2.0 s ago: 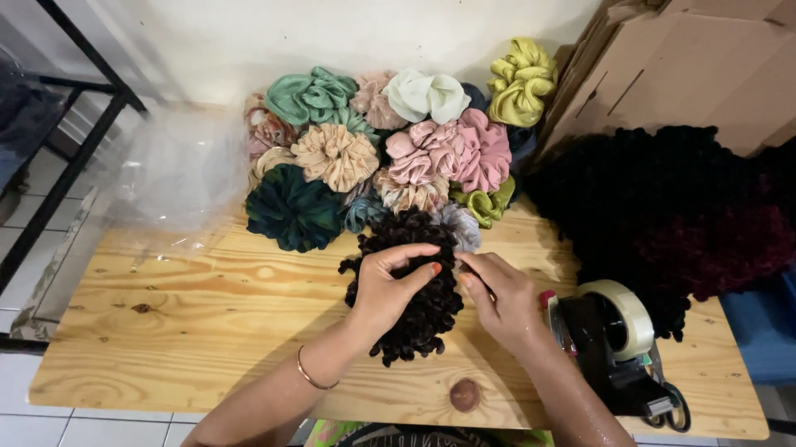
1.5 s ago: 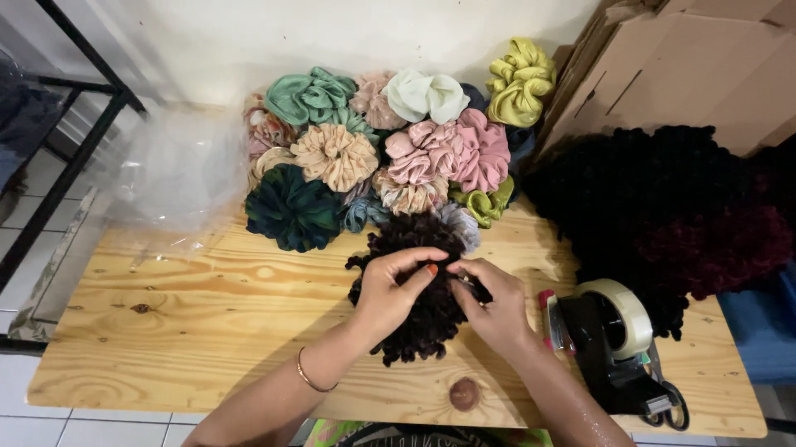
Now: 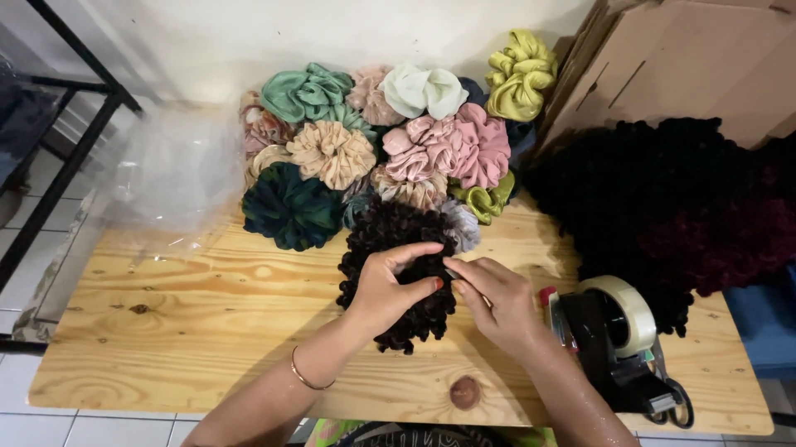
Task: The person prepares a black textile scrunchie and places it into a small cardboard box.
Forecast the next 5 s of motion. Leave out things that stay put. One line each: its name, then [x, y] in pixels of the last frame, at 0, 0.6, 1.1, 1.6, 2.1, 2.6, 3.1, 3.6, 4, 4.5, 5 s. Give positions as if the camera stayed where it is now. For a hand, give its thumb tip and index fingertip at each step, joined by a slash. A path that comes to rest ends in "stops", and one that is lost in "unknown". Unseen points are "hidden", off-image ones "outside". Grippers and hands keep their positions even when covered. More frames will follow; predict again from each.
left hand: [442, 282]/[443, 244] [433, 260]/[435, 240] [448, 279]/[447, 264] [436, 263]/[434, 241] [434, 260]/[437, 244] [431, 263]/[435, 236] [434, 264]/[439, 237] [432, 267]/[443, 250] [431, 264]/[438, 239] [441, 270]/[444, 244] [437, 267]/[437, 232]
right hand: [456, 279]/[443, 264] [454, 282]/[449, 257] [453, 264]/[454, 253] [465, 280]/[453, 255] [447, 279]/[437, 257] [461, 278]/[449, 267] [459, 277]/[446, 264] [444, 283]/[443, 272] [455, 279]/[450, 260] [454, 275]/[450, 261] [458, 267]/[458, 255]

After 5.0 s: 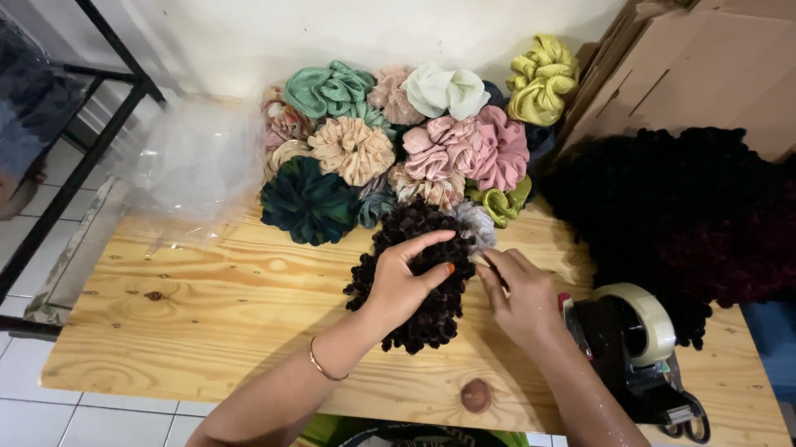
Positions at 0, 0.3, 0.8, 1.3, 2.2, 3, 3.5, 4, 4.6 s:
black ruffled scrunchie: [412, 276] [411, 277] [413, 281] [414, 281] [417, 281] [418, 286] stops
black thread snips: [493, 271] [481, 279] [481, 282] [485, 282] [491, 279] [483, 277] [479, 281] [495, 276] [496, 271]
left hand: [454, 266]/[455, 231] [454, 270]/[458, 233] [457, 264]/[465, 233] [446, 257]/[460, 242] [444, 258]/[445, 254] [445, 268]/[454, 240] [450, 276]/[459, 244] [452, 264]/[458, 237] [444, 264]/[460, 237]
right hand: [475, 266]/[476, 255] [470, 276]/[465, 262] [472, 275]/[464, 265] [463, 277]/[459, 265] [470, 270]/[468, 260] [473, 275]/[468, 253] [470, 274]/[463, 260] [479, 275]/[468, 254] [475, 260]/[474, 250]

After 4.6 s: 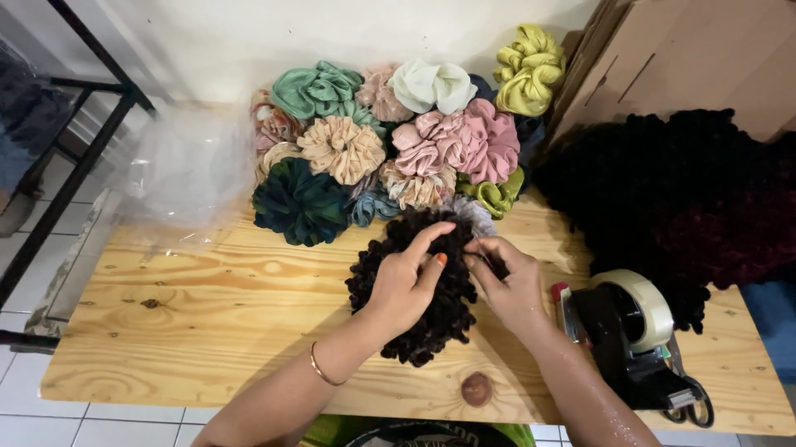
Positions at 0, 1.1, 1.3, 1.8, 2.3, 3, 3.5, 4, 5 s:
black ruffled scrunchie: [415, 286] [411, 285] [411, 283] [410, 279] [388, 264] [402, 273] [400, 273] [400, 275] [421, 261]
black thread snips: [490, 263] [492, 263] [483, 273] [481, 277] [478, 267] [486, 253] [497, 251] [473, 267] [487, 280]
left hand: [437, 258]/[453, 231] [443, 255]/[456, 245] [447, 257]/[456, 243] [439, 254]/[448, 235] [426, 247]/[438, 226] [436, 269]/[454, 263] [429, 271]/[457, 255] [436, 272]/[457, 265] [424, 277]/[454, 229]
right hand: [469, 254]/[468, 243] [481, 260]/[474, 240] [472, 261]/[460, 256] [468, 261]/[455, 250] [472, 263]/[461, 240] [475, 247]/[474, 235] [481, 245]/[479, 228] [459, 262]/[454, 244] [472, 277]/[459, 261]

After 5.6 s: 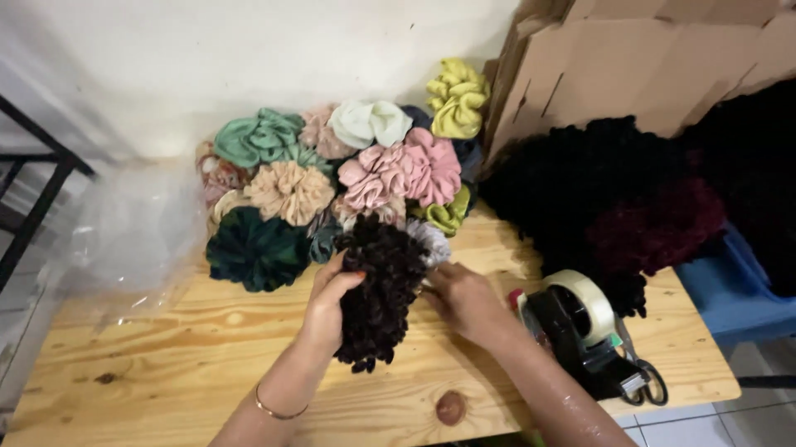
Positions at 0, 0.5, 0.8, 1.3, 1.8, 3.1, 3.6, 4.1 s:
black ruffled scrunchie: [377, 291] [364, 291] [363, 290] [362, 284] [362, 279] hidden hidden outside
black thread snips: [433, 291] [448, 290] [468, 301] stops
small folding cardboard box: [616, 94] [616, 94] [616, 94] [625, 89] [622, 96] hidden [508, 242] [339, 321]
left hand: [364, 272]/[367, 254] [328, 263]/[334, 261] [330, 268]/[340, 267] unknown
right hand: [425, 300]/[426, 290] [453, 297]/[449, 277] [619, 78]/[626, 57] [623, 19]/outside [647, 21]/[645, 23] unknown

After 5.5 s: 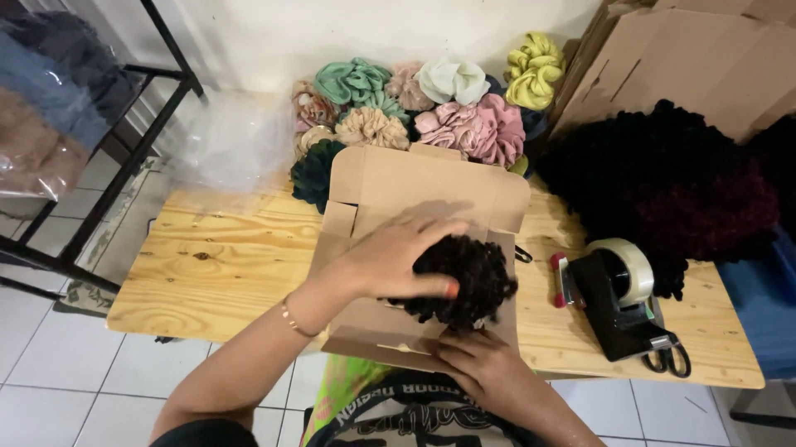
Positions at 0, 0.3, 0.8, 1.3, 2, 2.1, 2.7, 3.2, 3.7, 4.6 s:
black ruffled scrunchie: [458, 281] [450, 278] [427, 279] [424, 295] [418, 269] [421, 266] [419, 274] stops
left hand: [452, 295]/[472, 229] [400, 291]/[428, 264] [423, 314]/[451, 223] [413, 289]/[454, 266] [387, 287]/[417, 242] [383, 292]/[403, 251] [285, 327]/[305, 306] [324, 307]/[338, 303] [350, 318]/[341, 311] [340, 302]/[342, 314]
right hand: [445, 370]/[431, 351] [446, 366]/[437, 354] [441, 364]/[436, 358] [443, 348]/[457, 348] [458, 305]/[463, 309] [458, 302]/[464, 300] [431, 332]/[437, 324] [437, 323]/[442, 324] [450, 322]/[438, 315] [541, 360]/[518, 323]

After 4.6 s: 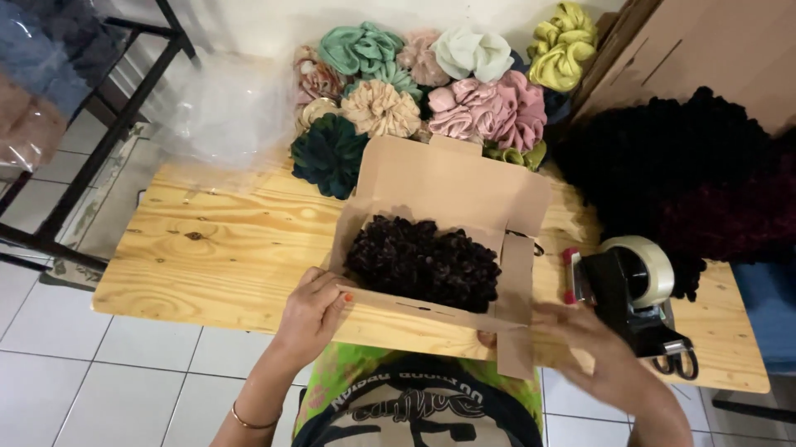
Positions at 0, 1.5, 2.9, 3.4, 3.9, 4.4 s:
black ruffled scrunchie: [423, 262] [423, 262] [416, 259] [422, 264] [438, 248] [438, 248]
left hand: [344, 294]/[345, 305] [389, 318]/[374, 241] [396, 327]/[373, 265] [391, 337]/[391, 246] [394, 327]/[376, 288] [393, 321]/[365, 304]
right hand: [549, 360]/[529, 321] [498, 313]/[495, 283] [425, 340]/[403, 264] [459, 278]/[432, 245] [450, 332]/[442, 293] [437, 333]/[434, 317]

